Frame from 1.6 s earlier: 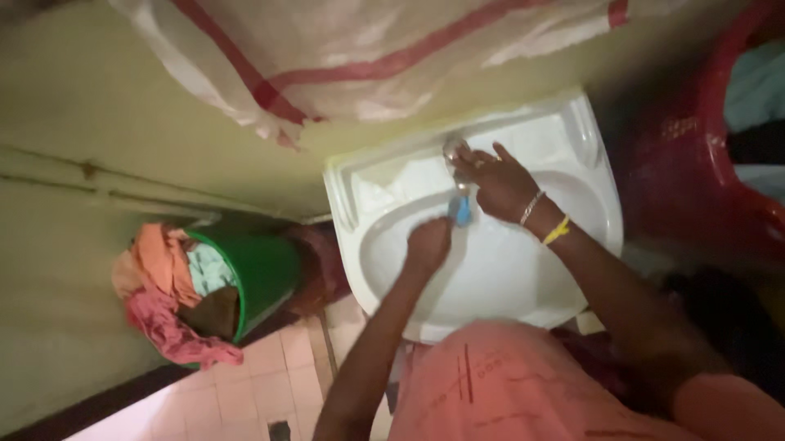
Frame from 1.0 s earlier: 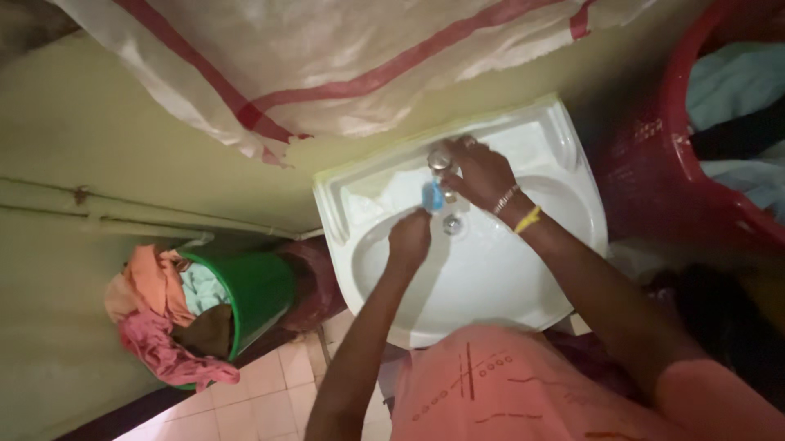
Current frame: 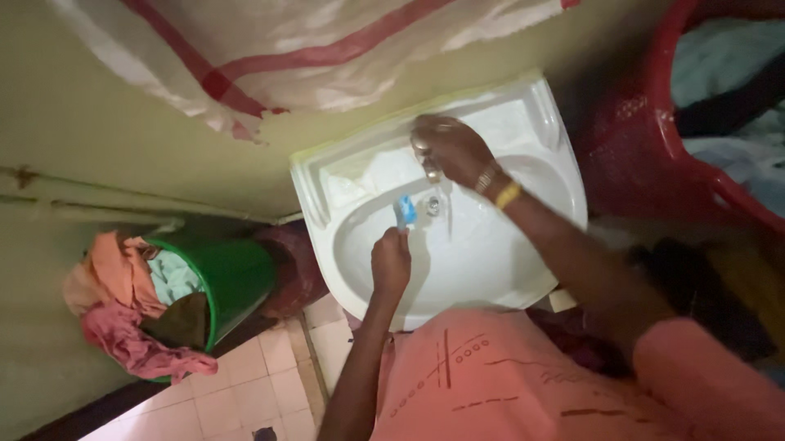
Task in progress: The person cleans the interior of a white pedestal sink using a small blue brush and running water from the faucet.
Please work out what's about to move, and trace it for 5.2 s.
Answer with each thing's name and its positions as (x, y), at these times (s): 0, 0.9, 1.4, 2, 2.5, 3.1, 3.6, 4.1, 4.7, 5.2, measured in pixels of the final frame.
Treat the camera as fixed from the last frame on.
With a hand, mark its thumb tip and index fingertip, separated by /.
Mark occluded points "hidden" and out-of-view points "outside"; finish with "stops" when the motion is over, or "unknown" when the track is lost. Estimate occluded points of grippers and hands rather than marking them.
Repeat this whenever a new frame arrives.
small blue scrub brush: (405, 214) (445, 215) (427, 220) (427, 222) (413, 227) stops
left hand: (406, 232)/(404, 242) (440, 223)/(444, 235) (428, 226)/(433, 237) (425, 233)/(431, 242) (412, 236)/(420, 247) (412, 234)/(420, 244) (407, 236)/(415, 249) (408, 240)/(416, 250) (411, 236)/(419, 246) (406, 242)/(414, 249)
right hand: (432, 159)/(428, 151) (462, 164)/(460, 161) (464, 181)/(456, 183) (439, 98)/(425, 102) (457, 188)/(453, 191) (411, 120)/(404, 113) (462, 195)/(460, 197) (482, 154)/(479, 156) (477, 176)/(469, 174) (478, 156)/(477, 161)

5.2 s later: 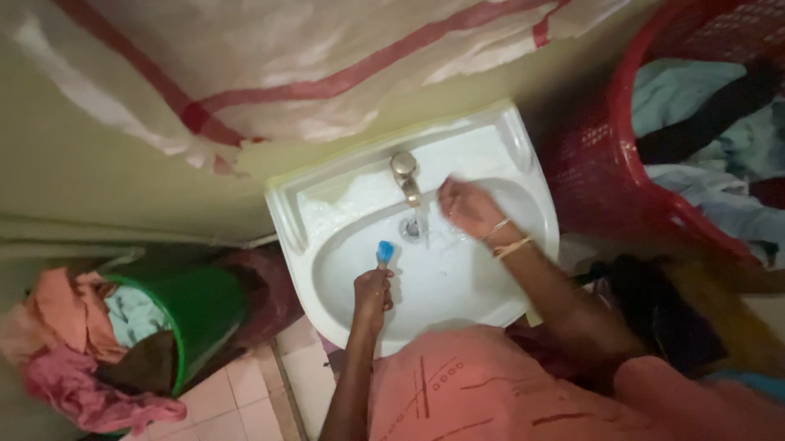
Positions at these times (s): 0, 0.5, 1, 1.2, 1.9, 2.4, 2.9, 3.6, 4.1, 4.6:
small blue scrub brush: (384, 255) (401, 239) (392, 248) (395, 251) (434, 228) (498, 139) (466, 174) (475, 166) (501, 153) (463, 149)
left hand: (383, 269)/(391, 276) (398, 250)/(404, 261) (390, 262)/(398, 271) (393, 264)/(401, 272) (440, 250)/(448, 249) (441, 248)/(424, 222) (404, 266)/(396, 245) (405, 263)/(397, 241) (401, 267)/(392, 247) (400, 267)/(392, 247)
right hand: (451, 181)/(450, 187) (430, 177)/(420, 152) (384, 177)/(414, 163) (398, 183)/(416, 161) (443, 254)/(434, 260) (513, 161)/(515, 154) (491, 172)/(486, 171) (502, 171)/(502, 169) (518, 173)/(519, 176) (488, 158)/(488, 160)

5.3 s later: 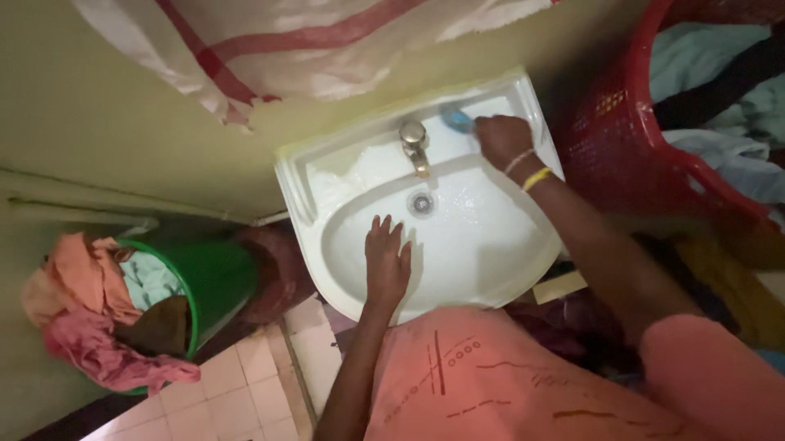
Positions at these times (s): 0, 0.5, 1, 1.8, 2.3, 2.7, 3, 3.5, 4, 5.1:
small blue scrub brush: (460, 121) (425, 187) (370, 171) (349, 156) (359, 163) (369, 163) (386, 166) (500, 123) (502, 111) (495, 174)
left hand: (407, 245)/(400, 224) (391, 243)/(385, 225) (363, 252)/(356, 234) (361, 260)/(355, 242) (362, 257)/(356, 240) (368, 257)/(364, 240) (371, 254)/(369, 237) (374, 250)/(372, 234) (381, 248)/(380, 233) (370, 256)/(366, 241)
right hand: (477, 136)/(477, 139) (448, 200)/(446, 197) (402, 170)/(391, 163) (374, 152)/(367, 150) (385, 155)/(381, 153) (395, 165)/(398, 166) (410, 182)/(409, 176) (517, 144)/(516, 147) (521, 133)/(521, 135) (484, 187)/(486, 191)

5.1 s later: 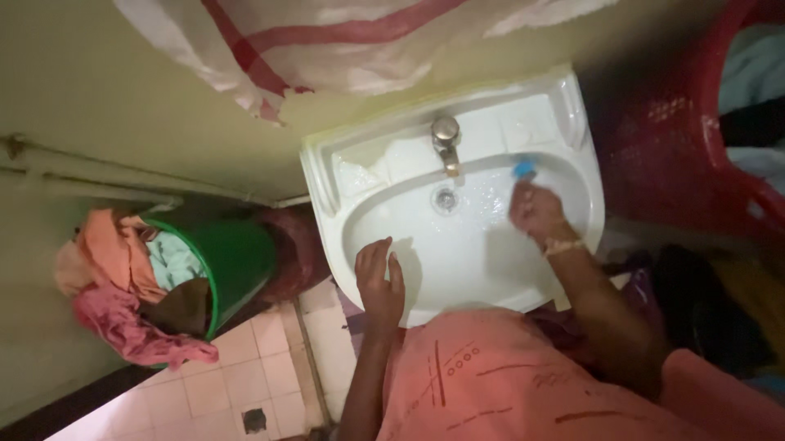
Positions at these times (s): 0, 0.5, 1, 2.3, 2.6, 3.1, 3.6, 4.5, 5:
small blue scrub brush: (524, 172) (494, 165) (479, 167) (488, 159) (475, 166) (537, 164) (427, 183) (420, 213) (354, 192)
left hand: (392, 256)/(389, 240) (370, 260)/(366, 244) (375, 254)/(365, 236) (435, 246)/(420, 220) (453, 248)/(439, 223) (451, 248)/(440, 225) (421, 251)/(408, 230) (421, 231)/(429, 237) (353, 212)/(349, 208)
right hand: (511, 185)/(513, 189) (483, 174)/(491, 176) (461, 170)/(466, 176) (486, 182)/(492, 183) (484, 173)/(494, 179) (535, 173)/(545, 178) (439, 194)/(440, 196) (429, 229)/(434, 242) (465, 243)/(455, 248)

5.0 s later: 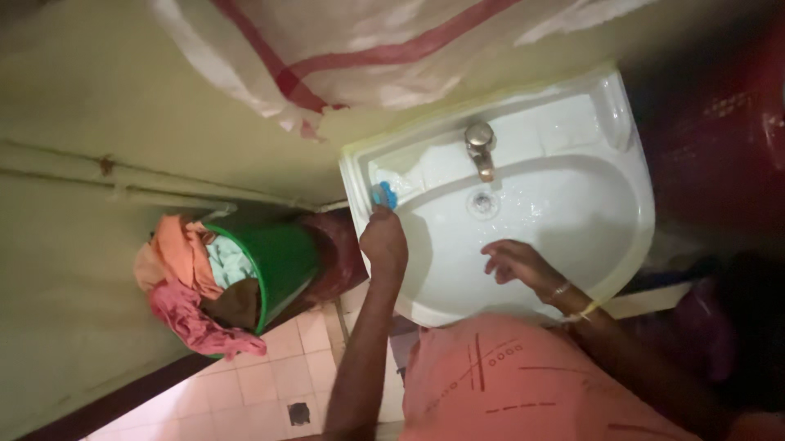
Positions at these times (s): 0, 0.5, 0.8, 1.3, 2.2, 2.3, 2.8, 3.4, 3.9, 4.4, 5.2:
small blue scrub brush: (384, 197) (376, 178) (412, 162) (407, 170) (405, 179) (372, 174) (395, 171) (455, 170) (490, 210) (492, 149) (549, 155)
left hand: (382, 216)/(379, 212) (379, 201)/(379, 202) (411, 192)/(411, 189) (403, 189)/(401, 191) (405, 198)/(403, 199) (379, 195)/(378, 197) (391, 192)/(390, 194) (452, 190)/(451, 190) (485, 226)/(496, 232) (464, 237)/(456, 220) (435, 247)/(434, 232)
right hand: (491, 249)/(481, 254) (519, 246)/(509, 248) (531, 244)/(522, 245) (545, 242)/(535, 242) (553, 249)/(544, 245) (558, 249)/(549, 244) (547, 246)/(536, 245) (526, 251)/(516, 249) (502, 236)/(489, 245) (515, 161)/(514, 165) (578, 169)/(574, 171)

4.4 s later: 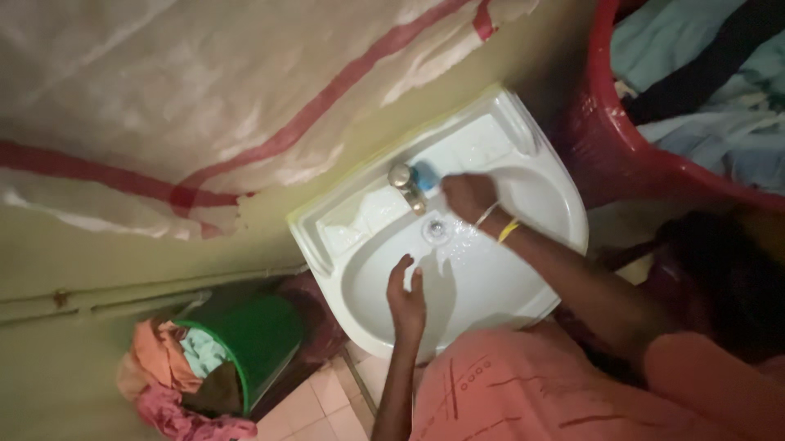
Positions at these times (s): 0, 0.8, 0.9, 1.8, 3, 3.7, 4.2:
small blue scrub brush: (427, 180) (480, 172) (490, 161) (469, 177) (427, 168) (455, 215) (372, 229)
left hand: (419, 270)/(409, 255) (394, 287)/(390, 273) (393, 289)/(390, 277) (388, 294)/(386, 281) (387, 297)/(385, 282) (389, 293)/(386, 281) (386, 250)/(390, 245)
right hand: (450, 186)/(452, 189) (509, 177)/(507, 180) (518, 174)/(513, 173) (497, 181)/(495, 181) (446, 177)/(451, 181) (470, 222)/(477, 228) (425, 264)/(419, 275)

